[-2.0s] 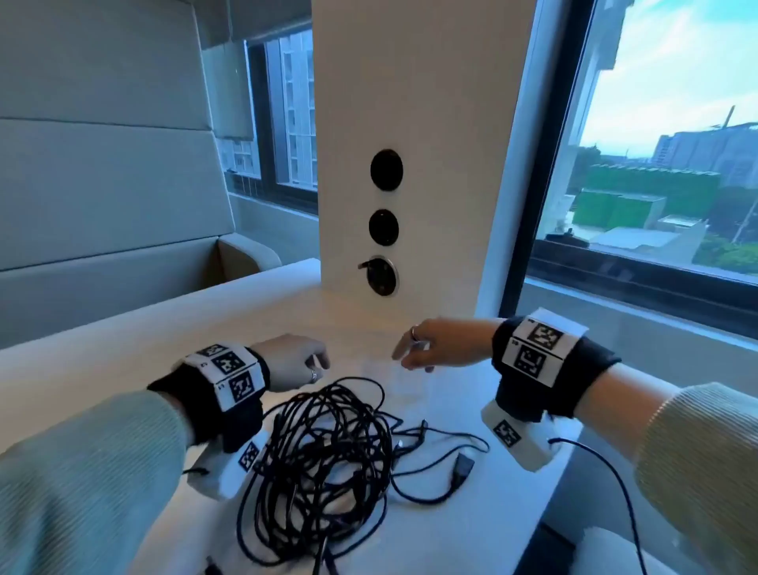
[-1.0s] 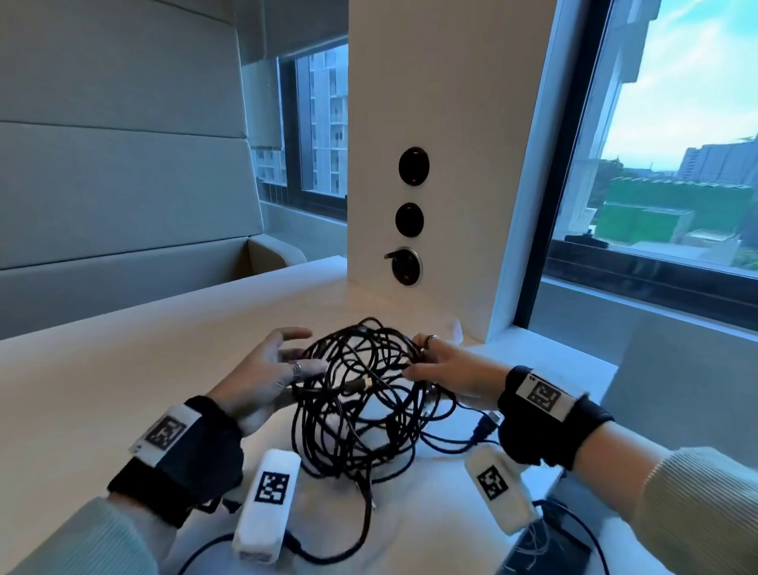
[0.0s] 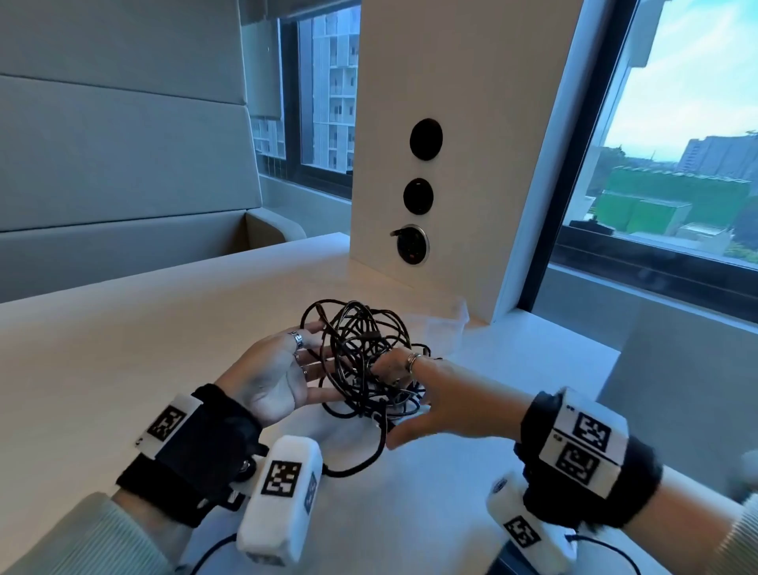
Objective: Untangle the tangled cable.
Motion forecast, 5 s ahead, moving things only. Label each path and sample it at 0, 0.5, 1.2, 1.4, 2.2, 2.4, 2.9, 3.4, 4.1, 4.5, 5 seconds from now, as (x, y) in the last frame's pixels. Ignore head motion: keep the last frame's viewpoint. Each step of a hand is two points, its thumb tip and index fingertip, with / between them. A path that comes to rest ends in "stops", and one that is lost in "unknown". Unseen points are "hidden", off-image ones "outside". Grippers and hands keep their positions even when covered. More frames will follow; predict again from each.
tangled bundle of black cables: (365, 359) (364, 382) (350, 351) (346, 353) (348, 366) (347, 376) (344, 378) (330, 357) (321, 350) (285, 342) (264, 337)
left hand: (324, 345)/(331, 325) (373, 355)/(379, 338) (339, 346)/(347, 318) (333, 337)/(341, 315) (334, 362)/(336, 304) (324, 370)/(340, 311) (308, 324)/(311, 334) (323, 362)/(288, 335) (301, 327)/(280, 305) (235, 294)/(231, 300) (236, 281)/(220, 279)
right hand: (381, 436)/(370, 371) (426, 379)/(412, 383) (416, 343)/(390, 329) (394, 321)/(381, 308) (377, 338)/(367, 315) (381, 334)/(376, 327) (397, 333)/(391, 338) (358, 351)/(365, 324) (372, 297)/(391, 326) (470, 252)/(462, 275) (418, 298)/(415, 317)

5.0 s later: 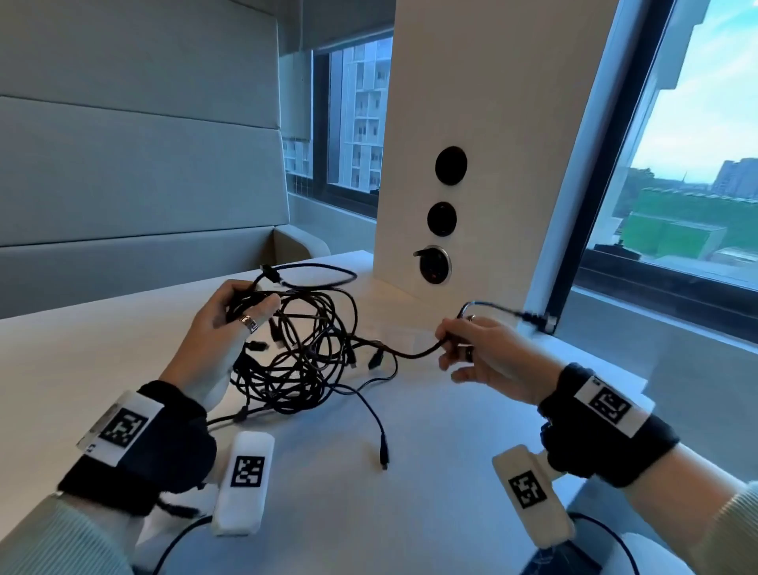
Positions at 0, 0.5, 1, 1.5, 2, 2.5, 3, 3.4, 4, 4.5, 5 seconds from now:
tangled bundle of black cables: (296, 350) (319, 372) (328, 394) (339, 384) (306, 367) (313, 347) (298, 346) (302, 339) (308, 336) (314, 335) (317, 340)
left hand: (274, 297)/(261, 295) (309, 371)/(291, 348) (273, 379)/(294, 333) (330, 395)/(334, 392) (295, 317)/(301, 325) (289, 301)/(303, 307) (269, 305)/(279, 310) (269, 299)/(282, 303) (273, 297)/(288, 299) (273, 296)/(288, 302) (273, 306)/(293, 304)
right hand: (441, 319)/(438, 337) (393, 387)/(394, 363) (394, 376)/(397, 375) (390, 345)/(385, 353) (355, 318)/(345, 319) (354, 291)/(350, 294) (393, 324)/(399, 313) (375, 322)/(386, 304) (372, 285)/(356, 297) (403, 258)/(381, 249) (371, 302)/(348, 307)

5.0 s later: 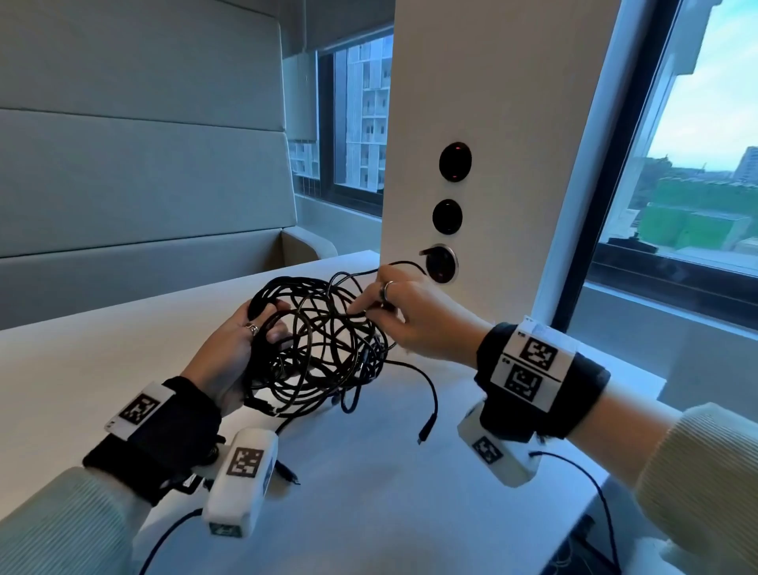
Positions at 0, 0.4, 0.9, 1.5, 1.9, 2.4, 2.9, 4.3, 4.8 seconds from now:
tangled bundle of black cables: (317, 344) (312, 344) (307, 343) (310, 349) (289, 346) (298, 347) (283, 350) (295, 376) (301, 382)
left hand: (273, 310)/(292, 308) (277, 297)/(292, 302) (280, 298)/(293, 298) (305, 313)/(306, 318) (266, 300)/(269, 309) (271, 306)/(275, 328) (241, 314)/(255, 327) (284, 374)/(283, 358) (345, 336)/(306, 339)
right hand: (371, 305)/(348, 310) (344, 311)/(327, 315) (327, 318)/(319, 319) (332, 325)/(328, 303) (395, 317)/(397, 319) (348, 331)/(346, 349) (393, 325)/(399, 331) (419, 329)/(434, 351) (404, 384)/(405, 404)

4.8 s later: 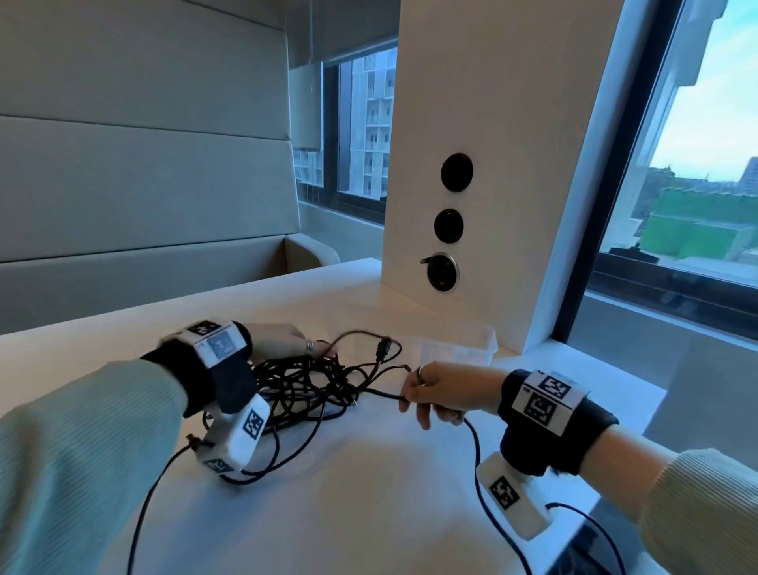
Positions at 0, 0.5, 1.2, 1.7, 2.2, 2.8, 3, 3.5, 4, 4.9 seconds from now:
tangled bundle of black cables: (302, 389) (311, 378) (323, 361) (309, 354) (292, 357) (272, 382) (278, 377) (263, 372) (256, 378) (251, 376)
single black cable: hidden hidden hidden hidden hidden (424, 419) (407, 436) (433, 460) (410, 447) (439, 383)
left hand: (347, 343)/(308, 345) (301, 366)/(324, 342) (297, 341)/(326, 315) (276, 330)/(321, 298) (263, 326)/(302, 319) (232, 339)/(284, 328) (242, 339)/(293, 333) (229, 338)/(271, 338) (205, 351)/(253, 350) (241, 341)/(254, 335)
right hand: (404, 391)/(405, 412) (380, 388)/(376, 402) (405, 315)/(412, 318) (393, 315)/(388, 315) (464, 270)/(471, 279) (445, 356)/(438, 334) (389, 387)/(365, 332) (406, 335)/(413, 352) (443, 333)/(451, 353) (322, 405)/(322, 422)

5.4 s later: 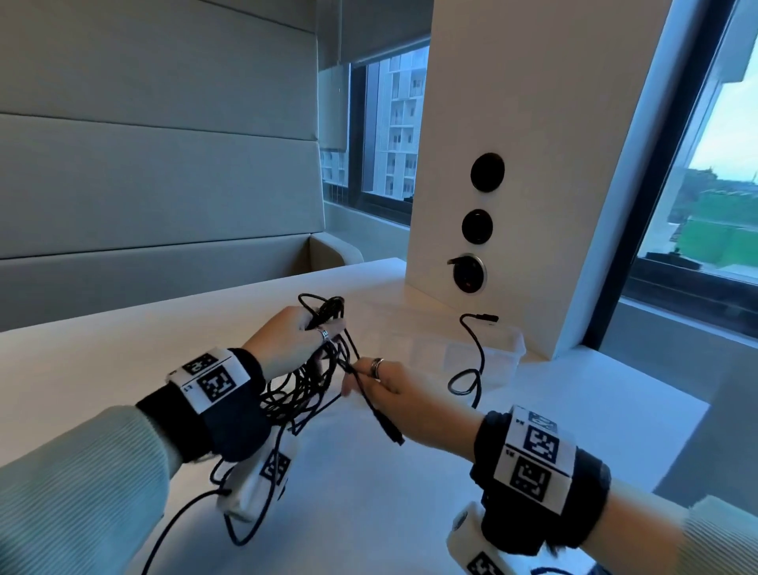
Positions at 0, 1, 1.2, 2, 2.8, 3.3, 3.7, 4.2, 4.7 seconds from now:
tangled bundle of black cables: (302, 377) (304, 373) (299, 379) (298, 375) (271, 377) (274, 377) (288, 381) (279, 378) (264, 376)
single black cable: (468, 385) (468, 385) (468, 385) (400, 491) (471, 276) (477, 376) (436, 454) (483, 316) (432, 413)
left hand: (345, 318)/(326, 350) (314, 323)/(326, 311) (301, 353)/(325, 313) (303, 327)/(324, 325) (282, 334)/(289, 328) (296, 319)/(285, 338) (305, 332)/(305, 339) (291, 343)/(289, 358) (272, 337)/(283, 343)
right hand: (352, 373)/(340, 395) (381, 373)/(376, 375) (382, 304)/(376, 310) (343, 297)/(334, 297) (491, 233)/(497, 264) (441, 319)/(455, 333) (348, 324)/(340, 332) (507, 213)/(503, 221) (439, 308)/(407, 274)

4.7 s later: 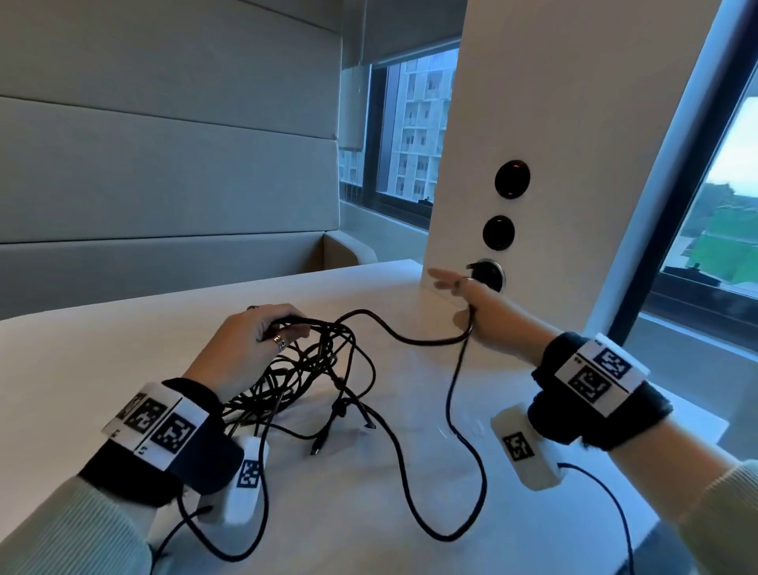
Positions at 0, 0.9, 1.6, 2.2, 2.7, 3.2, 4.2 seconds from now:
tangled bundle of black cables: (294, 370) (302, 352) (271, 318) (277, 339) (313, 373) (320, 372) (313, 369)
single black cable: (452, 415) (458, 404) (470, 424) (468, 455) (459, 465) (508, 518) (518, 485)
left hand: (301, 332)/(314, 338) (302, 309)/(334, 305) (256, 272)/(275, 265) (266, 294)/(290, 293) (297, 334)/(341, 321) (328, 332)/(342, 331) (341, 315)/(332, 306)
right hand: (464, 312)/(433, 277) (397, 264)/(400, 280) (406, 333)/(412, 349) (421, 373)/(430, 378) (367, 340)/(363, 338) (451, 287)/(443, 300) (477, 296)/(483, 322)

